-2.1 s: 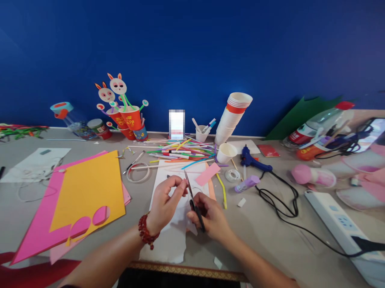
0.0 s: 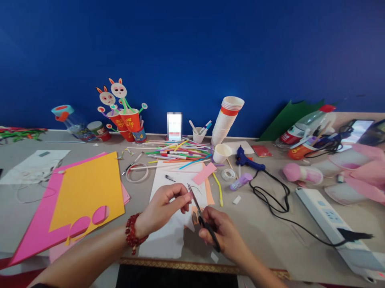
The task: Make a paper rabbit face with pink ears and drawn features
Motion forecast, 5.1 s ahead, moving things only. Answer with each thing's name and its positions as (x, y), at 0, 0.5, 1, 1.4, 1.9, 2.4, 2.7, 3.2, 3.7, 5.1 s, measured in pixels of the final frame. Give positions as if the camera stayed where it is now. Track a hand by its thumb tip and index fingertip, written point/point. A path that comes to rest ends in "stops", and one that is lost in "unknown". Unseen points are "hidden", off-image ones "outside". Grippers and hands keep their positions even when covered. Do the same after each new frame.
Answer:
right hand: (199, 233)/(208, 228) (201, 233)/(212, 227) (201, 232)/(214, 227) (202, 234)/(215, 227) (203, 234)/(216, 228) (203, 235)/(216, 228) (203, 235)/(217, 228) (203, 236)/(217, 228) (204, 235)/(218, 229) (201, 237)/(215, 230)

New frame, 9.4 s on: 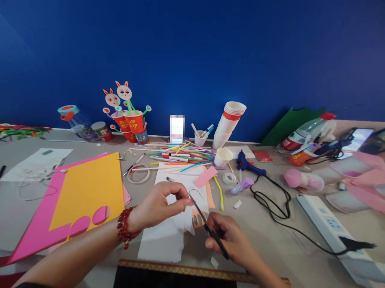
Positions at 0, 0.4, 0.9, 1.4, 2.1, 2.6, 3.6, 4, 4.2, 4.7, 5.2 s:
black-handled scissors: (206, 223) (205, 222) (205, 220) (214, 200) (218, 199) (203, 219) stops
small pink paper cutout: (190, 202) (190, 201) (189, 201) (197, 211) (197, 204) stops
left hand: (191, 201)/(187, 207) (192, 199)/(186, 206) (191, 199)/(185, 206) (194, 208)/(192, 214) (197, 204)/(194, 215) (195, 201)/(189, 210) (200, 202)/(193, 211) stops
right hand: (206, 244)/(217, 235) (206, 243)/(216, 235) (204, 241)/(218, 233) (195, 216)/(203, 200) (198, 203)/(205, 198) (201, 234)/(207, 231) (198, 234)/(208, 232) (198, 233)/(208, 231) (200, 233)/(208, 231) (201, 236)/(210, 232) (202, 236)/(210, 232)

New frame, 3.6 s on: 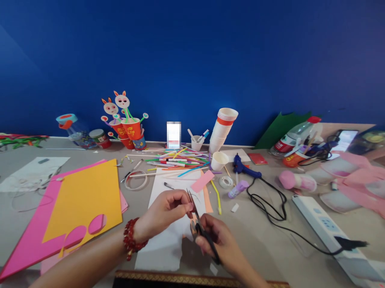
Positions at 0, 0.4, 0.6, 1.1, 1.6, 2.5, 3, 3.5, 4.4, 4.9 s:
black-handled scissors: (199, 223) (198, 222) (199, 222) (200, 222) (200, 222) (202, 224) (202, 224) (210, 214) (207, 216) (212, 216)
left hand: (195, 205)/(189, 214) (195, 205)/(190, 214) (196, 205)/(191, 215) (196, 205)/(191, 214) (195, 205)/(190, 214) (194, 205)/(192, 212) (194, 205)/(191, 214) (192, 201)/(190, 211) (191, 204)/(188, 209) (189, 211)/(188, 215)
right hand: (195, 238)/(205, 236) (195, 237)/(205, 235) (196, 237)/(205, 236) (198, 239)/(207, 236) (198, 240)/(208, 236) (200, 241)/(209, 237) (199, 242)/(209, 236) (208, 225)/(219, 225) (217, 227)/(218, 221) (193, 211)/(190, 214)

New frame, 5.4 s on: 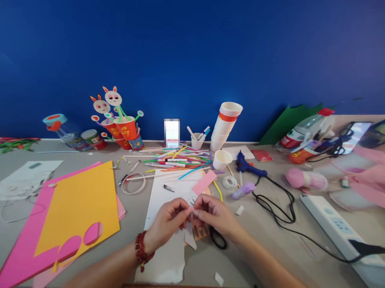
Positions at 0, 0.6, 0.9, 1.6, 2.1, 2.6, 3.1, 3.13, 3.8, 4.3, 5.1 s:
small pink paper cutout: (192, 210) (190, 210) (190, 211) (189, 212) (191, 210) (191, 208) (188, 206) (189, 205) (197, 182) (169, 163) (188, 187)
glue stick: (240, 193) (240, 193) (240, 193) (240, 193) (240, 193) (240, 193) (241, 193) (240, 192) (199, 225) (224, 219) (241, 205)
purple glue stick cap: (250, 187) (250, 187) (250, 187) (250, 187) (250, 187) (250, 187) (247, 187) (245, 187) (192, 219) (171, 196) (225, 200)
left hand: (192, 208)/(189, 216) (191, 208)/(189, 215) (191, 208)/(188, 216) (192, 212)/(188, 218) (190, 211)/(189, 212) (192, 208)/(186, 212) (191, 204)/(186, 209) (190, 204)/(185, 208) (199, 183)/(196, 185) (172, 159)/(166, 166) (190, 186)/(187, 193)
right hand: (192, 211)/(197, 211) (190, 212)/(196, 214) (190, 211)/(195, 215) (191, 210)/(193, 213) (191, 207)/(197, 211) (196, 207)/(199, 210) (242, 195)/(242, 186) (241, 194)/(240, 187) (186, 227)/(188, 222) (205, 215)/(208, 218) (223, 206)/(222, 195)

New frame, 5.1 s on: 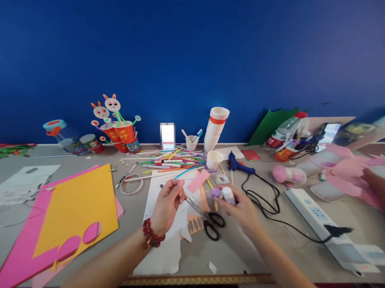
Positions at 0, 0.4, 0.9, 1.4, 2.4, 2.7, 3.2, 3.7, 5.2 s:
small pink paper cutout: (182, 182) (177, 191) (176, 194) (184, 202) (189, 202) (190, 202) (189, 203) (189, 205) (188, 211)
glue stick: (229, 197) (230, 191) (195, 205) (193, 206) (197, 206) (197, 206) (197, 207) (197, 209) (195, 205)
left hand: (183, 181)/(181, 188) (178, 190)/(177, 195) (174, 198)/(178, 196) (176, 209)/(189, 201) (183, 214)/(192, 202) (183, 214)/(192, 201) (182, 213)/(191, 202) (185, 215)/(192, 205) (181, 215)/(188, 211)
right hand: (214, 199)/(214, 190) (222, 192)/(223, 187) (196, 211)/(194, 201) (193, 212)/(192, 202) (197, 212)/(197, 204) (197, 212)/(197, 204) (196, 214)/(195, 205) (194, 214)/(196, 206) (193, 209)/(194, 204)

